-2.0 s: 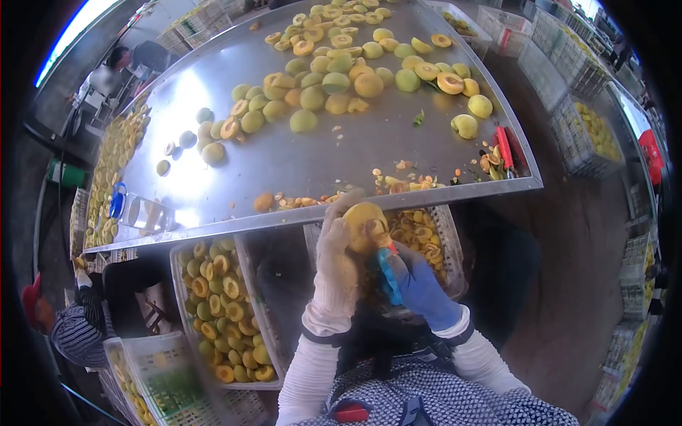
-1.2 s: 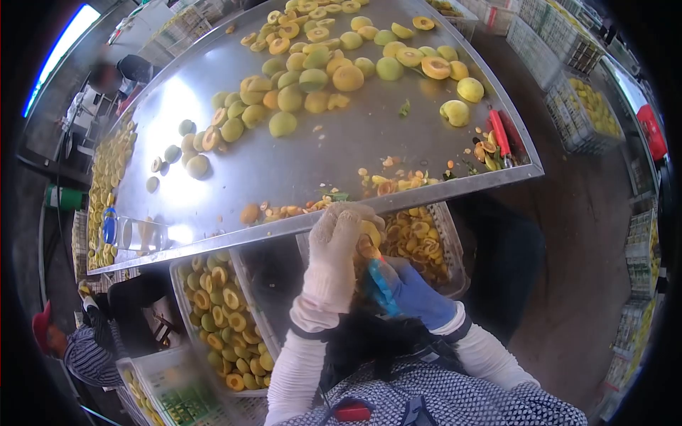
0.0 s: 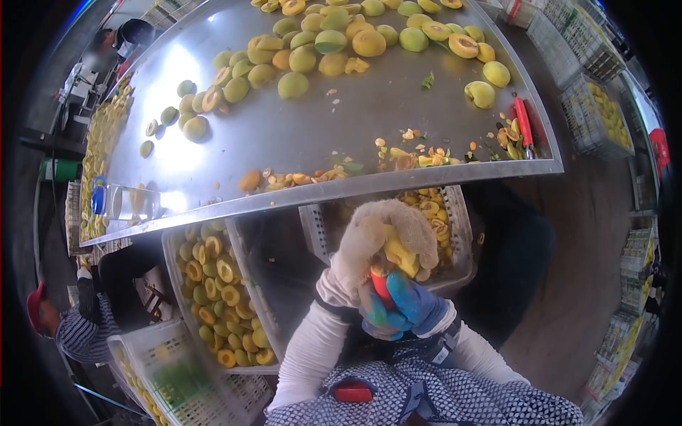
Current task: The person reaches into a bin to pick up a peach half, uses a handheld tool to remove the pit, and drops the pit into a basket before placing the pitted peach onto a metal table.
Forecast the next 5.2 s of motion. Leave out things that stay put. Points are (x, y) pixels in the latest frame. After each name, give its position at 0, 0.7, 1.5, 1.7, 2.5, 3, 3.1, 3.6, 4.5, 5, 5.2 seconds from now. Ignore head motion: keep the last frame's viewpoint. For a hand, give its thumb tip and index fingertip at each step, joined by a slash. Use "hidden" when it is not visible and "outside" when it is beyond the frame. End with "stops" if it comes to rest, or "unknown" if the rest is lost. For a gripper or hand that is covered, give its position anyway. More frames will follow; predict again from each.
red-handled pitting knife: (380, 284) (382, 240) (365, 233) (365, 229) (361, 217) (362, 210) (362, 209) (349, 206) (350, 199) (344, 197) (350, 195)
yellow-green peach half: (235, 91) (208, 90) (290, 205) (336, 210) (346, 191) (349, 186) (350, 185) (338, 184) (340, 178) (334, 174) (336, 173)
left hand: (376, 232)/(415, 258) (220, 107)/(210, 99) (226, 184)/(285, 164) (288, 189)/(333, 176) (338, 189)/(349, 171) (344, 189)/(354, 168) (344, 190)/(356, 169) (347, 188)/(339, 158) (326, 156)/(345, 155) (335, 173)/(334, 151) (318, 165)/(338, 153)
right hand: (401, 275)/(380, 318) (385, 241)/(383, 268) (360, 245)/(349, 251) (358, 241)/(354, 245) (359, 224)/(347, 249) (357, 215)/(349, 241) (354, 215)/(345, 243) (349, 215)/(340, 244) (346, 206)/(334, 227) (342, 204)/(331, 226) (344, 205)/(341, 211)

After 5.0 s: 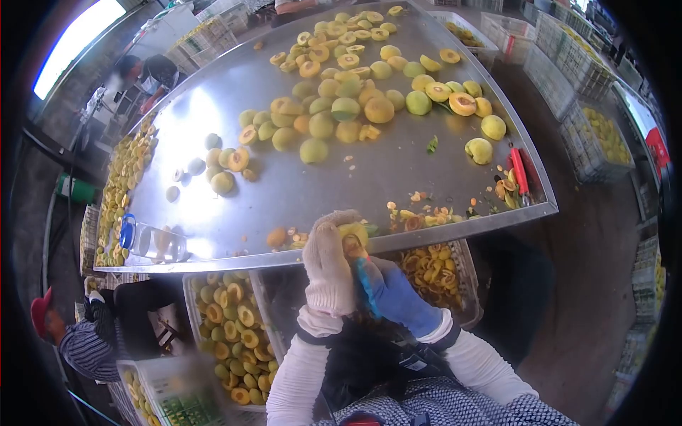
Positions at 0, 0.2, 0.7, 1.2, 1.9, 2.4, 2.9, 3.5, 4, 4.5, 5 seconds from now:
red-handled pitting knife: (361, 256) (366, 254) (388, 273) (389, 298) (388, 309) (419, 310) (415, 299) (416, 299) (418, 296) (418, 299) (406, 299)
yellow-green peach half: (353, 237) (355, 237) (381, 236) (396, 258) (385, 267) (359, 277) hidden hidden hidden hidden hidden
left hand: (354, 237)/(353, 218) (340, 231)/(356, 220) (377, 216)/(391, 218) (394, 237)/(403, 243) (411, 277)/(408, 276) (305, 255)/(366, 256) (224, 369)/(225, 367) (202, 342)/(194, 339) (213, 355)/(201, 347) (211, 336)/(198, 329) (228, 180)/(218, 166)
right hand: (360, 262)/(350, 279) (361, 262)/(358, 267) (392, 252)/(381, 294) (402, 278)/(383, 324) (400, 292)/(390, 336) (422, 299)/(411, 334) (412, 301)/(418, 312) (410, 295)/(417, 312) (413, 295)/(417, 309) (415, 305)/(423, 309) (398, 303)/(404, 314)

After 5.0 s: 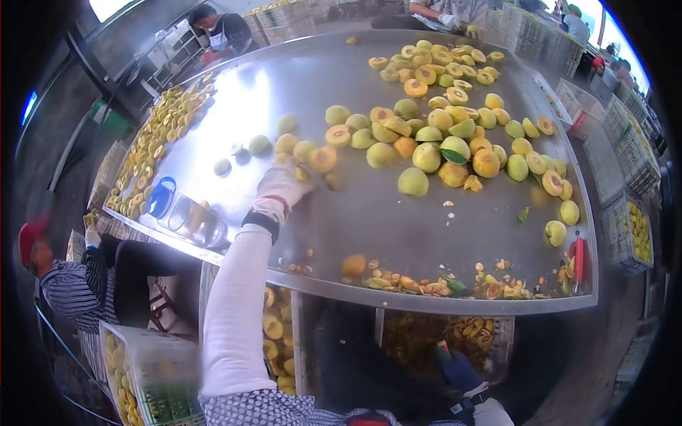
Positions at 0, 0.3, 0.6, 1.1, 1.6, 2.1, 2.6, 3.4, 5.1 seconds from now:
red-handled pitting knife: (444, 349) (446, 343) (462, 352) (466, 345) (461, 348) (463, 341) (464, 370) (454, 377) hidden
yellow peach half: (288, 167) (319, 220) (414, 316) (453, 329) (454, 327) (461, 322) (457, 331) (467, 340) (480, 339)
left hand: (306, 179)/(296, 158) (330, 228)/(323, 195) (385, 315)/(419, 290) (454, 333)/(467, 311) (469, 326)/(480, 317) (471, 326)/(479, 312) (485, 332)/(487, 321) (480, 356)/(483, 347) (488, 323)/(511, 324)
right hand: (438, 352)/(437, 363) (443, 350)/(435, 354) (461, 358)/(445, 363) (468, 354)/(452, 373) (461, 356)/(441, 378) (467, 347)/(446, 371) (474, 354)/(449, 386) (467, 360)/(447, 400) (483, 375)/(459, 379)

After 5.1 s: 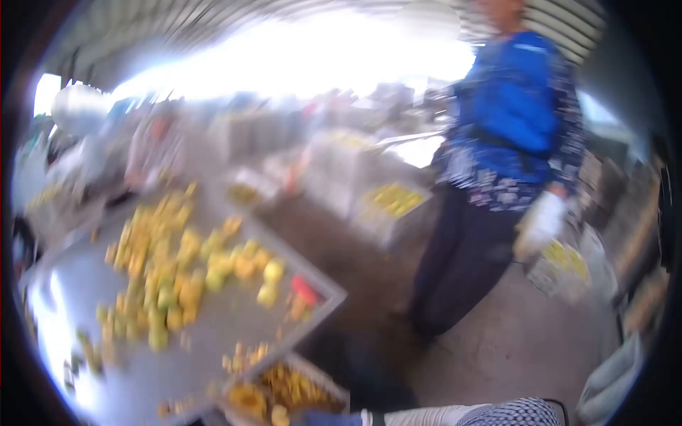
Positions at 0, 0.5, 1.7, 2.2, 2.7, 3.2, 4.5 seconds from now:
red-handled pitting knife: hidden hidden (300, 420) (294, 415) (285, 407) (274, 397) (267, 415)
yellow peach half: (246, 400) outside hidden hidden hidden hidden hidden
yellow peach half: hidden hidden hidden hidden hidden (206, 377) (253, 390)
left hand: (212, 388)/(244, 379) outside/(189, 424) (110, 417)/(100, 406) unknown
right hand: (288, 416)/outside (311, 407)/(315, 403) (297, 425)/(311, 425) unknown

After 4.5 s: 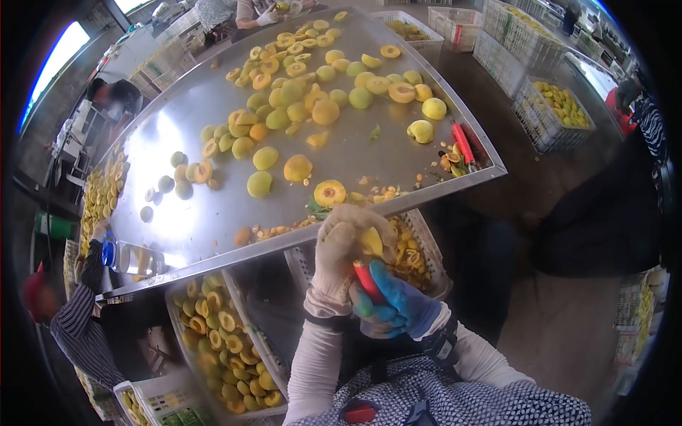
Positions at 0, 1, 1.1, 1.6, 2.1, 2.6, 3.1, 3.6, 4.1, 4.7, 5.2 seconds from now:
red-handled pitting knife: (365, 279) (366, 281) (368, 281) (345, 253) (354, 255) (355, 282) (366, 292) (366, 271) (374, 272) (390, 273) (368, 274)
green peach half: (260, 184) (260, 175) (257, 168) (318, 239) (348, 235) (357, 245) (356, 248) hidden hidden hidden hidden
yellow peach half: (329, 194) (329, 194) (329, 194) (329, 194) (329, 194) (329, 194) (329, 194) (329, 194) (334, 221) (341, 258) (349, 262)
left hand: (350, 228)/(372, 222) (263, 182)/(250, 167) (266, 177)/(254, 166) (286, 227)/(305, 210) (333, 226)/(341, 215) (356, 233)/(366, 240) (327, 233)/(366, 246) (251, 245)/(240, 232) unknown
right hand: (374, 262)/(367, 310) (365, 278)/(373, 299) (368, 283)/(376, 304) (349, 257)/(350, 284) (355, 256)/(358, 288) (363, 264)/(356, 309) (373, 281)/(365, 320) (368, 296)/(369, 302) unknown

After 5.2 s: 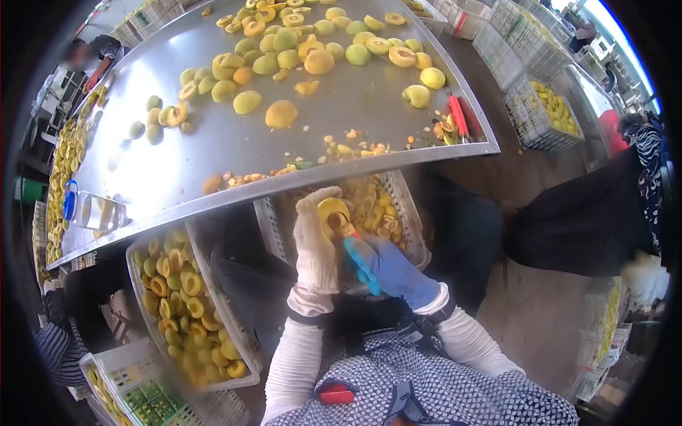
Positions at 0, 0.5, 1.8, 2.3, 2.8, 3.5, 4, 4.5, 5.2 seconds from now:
red-handled pitting knife: (352, 233) (358, 262) (348, 251) (354, 249) (351, 245) (363, 232) (353, 212) (352, 245) (359, 249)
yellow peach half: (334, 216) (352, 222) (147, 283) hidden hidden hidden hidden hidden hidden
orange peach half: (280, 115) (280, 115) (280, 115) (280, 115) (280, 115) (285, 158) (339, 200) (352, 217) (289, 219)
left hand: (298, 202)/(337, 193) (358, 206)/(367, 222) (140, 280)/(148, 280) (167, 254)/(161, 252) (130, 228)/(125, 223) (249, 126)/(282, 117) (333, 195)/(339, 182) (339, 187)/(355, 202) (234, 194)/(285, 194)
right hand: (353, 240)/(351, 266) (361, 245)/(357, 287) (348, 249)/(359, 274) (355, 244)/(360, 269) (353, 244)/(355, 268) (367, 235)/(360, 263) (355, 220)/(351, 250) (352, 233)/(351, 269) (364, 232)/(359, 271)

